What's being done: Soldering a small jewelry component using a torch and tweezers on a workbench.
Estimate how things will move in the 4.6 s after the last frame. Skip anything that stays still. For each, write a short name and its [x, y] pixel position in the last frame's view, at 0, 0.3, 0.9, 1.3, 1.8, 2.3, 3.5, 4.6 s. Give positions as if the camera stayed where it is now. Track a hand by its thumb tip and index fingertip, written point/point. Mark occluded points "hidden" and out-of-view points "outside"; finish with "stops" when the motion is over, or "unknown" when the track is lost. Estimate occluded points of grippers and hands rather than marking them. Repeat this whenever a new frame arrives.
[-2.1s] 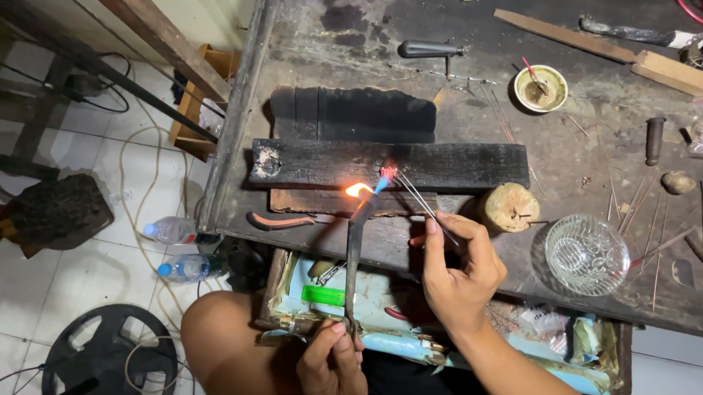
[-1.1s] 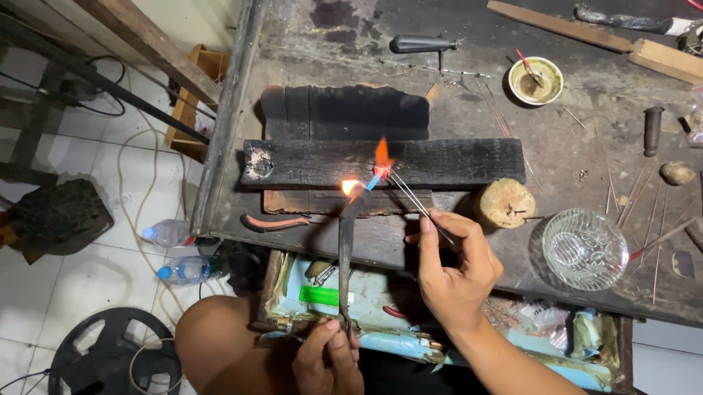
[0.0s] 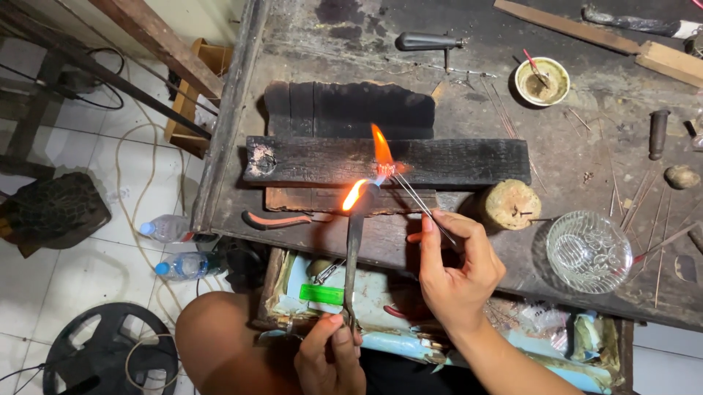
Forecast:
metal soldering torch: [351, 261] [352, 261] [346, 258] [341, 260] [337, 264] [336, 262] [344, 264] [97, 253]
curved steel tweezers: [423, 206] [423, 206] [422, 205] [422, 206] [425, 207] [427, 208] [426, 210] [418, 238]
left hand: [341, 331]/[341, 319] [341, 333]/[340, 319] [338, 332]/[335, 320] [334, 335]/[330, 323] [331, 337]/[334, 332] [329, 339]/[330, 331] [335, 333]/[331, 323] [141, 291]/[125, 287]
right hand: [431, 220]/[437, 218] [431, 221]/[437, 217] [431, 220]/[436, 218] [433, 223]/[438, 220] [435, 224]/[440, 221] [434, 225]/[439, 224] [436, 229]/[441, 226] [424, 246]/[432, 247]

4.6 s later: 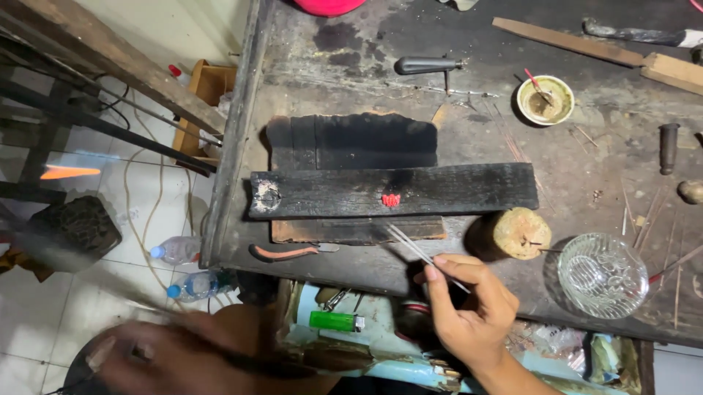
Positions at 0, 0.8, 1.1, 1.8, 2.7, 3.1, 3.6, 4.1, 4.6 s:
curved steel tweezers: [426, 259] [417, 325] [388, 330] [368, 192] [368, 192] [369, 192] [368, 196] [356, 184] [354, 185]
left hand: [154, 324]/[138, 320] [181, 264]/[183, 247] [386, 335]/[402, 336] [340, 190]/[361, 191] [347, 190]/[364, 189] [351, 192]/[366, 190] [350, 194]/[364, 192] [330, 181]/[344, 186] [330, 183]/[345, 184]
right hand: [433, 268]/[441, 268] [418, 340]/[443, 361] [413, 377]/[418, 363] [537, 340]/[537, 335] stops

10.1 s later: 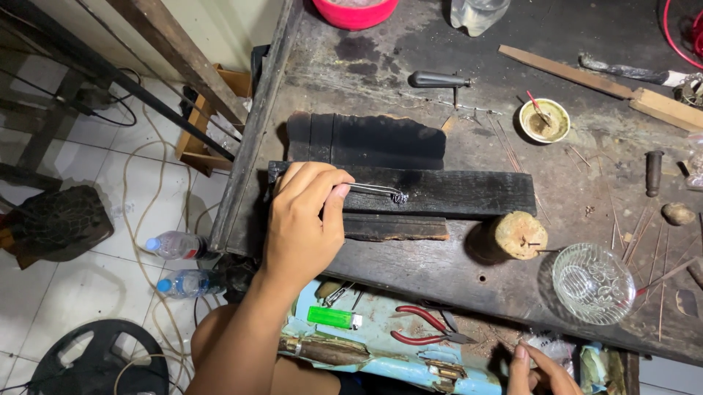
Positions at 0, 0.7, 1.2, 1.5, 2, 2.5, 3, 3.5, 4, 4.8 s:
curved steel tweezers: [360, 187] [360, 188] [359, 188] [359, 188] [351, 172] [415, 311] [451, 335] [438, 318] [442, 317] [350, 306]
patterned glass bowl: [593, 283] [593, 283] [593, 283] [593, 283] [593, 283] [590, 289] [494, 317] [480, 309] [479, 307] [579, 310]
left hand: [337, 185]/[348, 185] [335, 186]/[348, 188] [336, 186]/[347, 186] [335, 186]/[347, 186] [326, 181]/[336, 173] [426, 313]/[420, 305] [462, 336]/[452, 329] [449, 319]/[441, 313] [452, 318]/[445, 314] [353, 302]/[351, 307]
right hand: [519, 348]/[522, 346] [519, 348]/[523, 346] [519, 348]/[522, 345] [520, 349]/[524, 345] [534, 352]/[539, 344] [565, 322]/[662, 275] [480, 352]/[562, 290] [468, 348]/[546, 291] [467, 346]/[547, 293] [543, 336]/[645, 308]

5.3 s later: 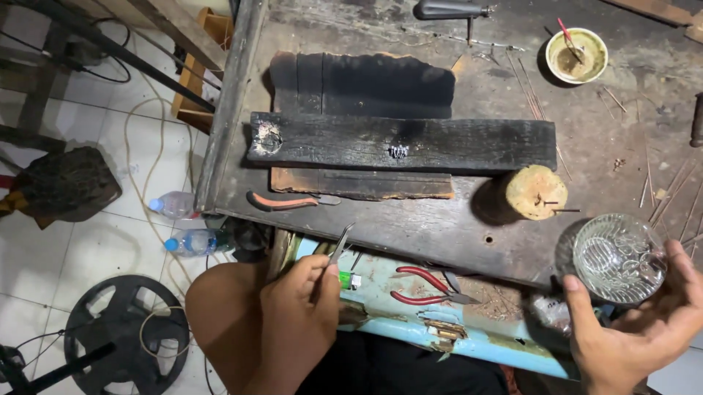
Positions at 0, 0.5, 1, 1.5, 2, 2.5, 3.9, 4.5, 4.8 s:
curved steel tweezers: [334, 259] [373, 246] [369, 247] [375, 247] [317, 226] [327, 245] [333, 182] [345, 181] [350, 177]
left hand: [333, 267]/[337, 281] [373, 251]/[382, 276] [368, 249]/[379, 282] [373, 252]/[380, 285] [322, 222]/[323, 224] [332, 236]/[327, 236] [347, 168]/[341, 171] [361, 164]/[355, 163] [363, 163]/[359, 161]
right hand: [572, 274]/[680, 258] [570, 271]/[674, 260] [568, 270]/[673, 258] [567, 270]/[673, 259] [562, 275]/[674, 259] [561, 268]/[667, 253] [549, 338]/[588, 310] [341, 276]/[370, 192] [343, 278]/[367, 191]

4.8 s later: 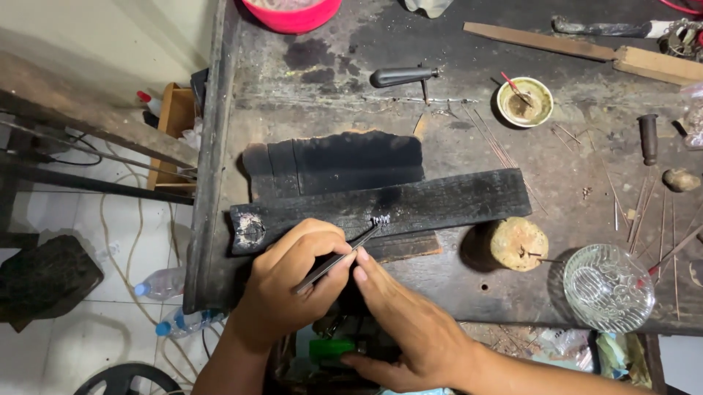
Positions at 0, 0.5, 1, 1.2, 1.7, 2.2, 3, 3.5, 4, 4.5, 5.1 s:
metal soldering torch: hidden hidden hidden hidden hidden hidden hidden [36, 322] outside [481, 370] outside
curved steel tweezers: [338, 256] [339, 256] [340, 257] [339, 256] [340, 256] [338, 276] [383, 287] stops
green lighter: [335, 349] [335, 349] [335, 349] [335, 349] [335, 349] [335, 349] [335, 349] [335, 349] [335, 349] [367, 347] [425, 345]
left hand: [349, 254]/[345, 253] [350, 251]/[347, 253] [349, 251]/[346, 252] [349, 251]/[346, 252] [349, 251]/[346, 252] [357, 273]/[352, 275] [110, 184]/[117, 175] [110, 354]/[120, 347] outside [349, 377]/[345, 378] [413, 347]/[455, 388]
right hand: [349, 363]/[357, 271] [348, 362]/[358, 269] [348, 360]/[358, 268] [347, 360]/[358, 268] [348, 360]/[359, 268] [356, 378]/[375, 311] outside outside outside outside outside

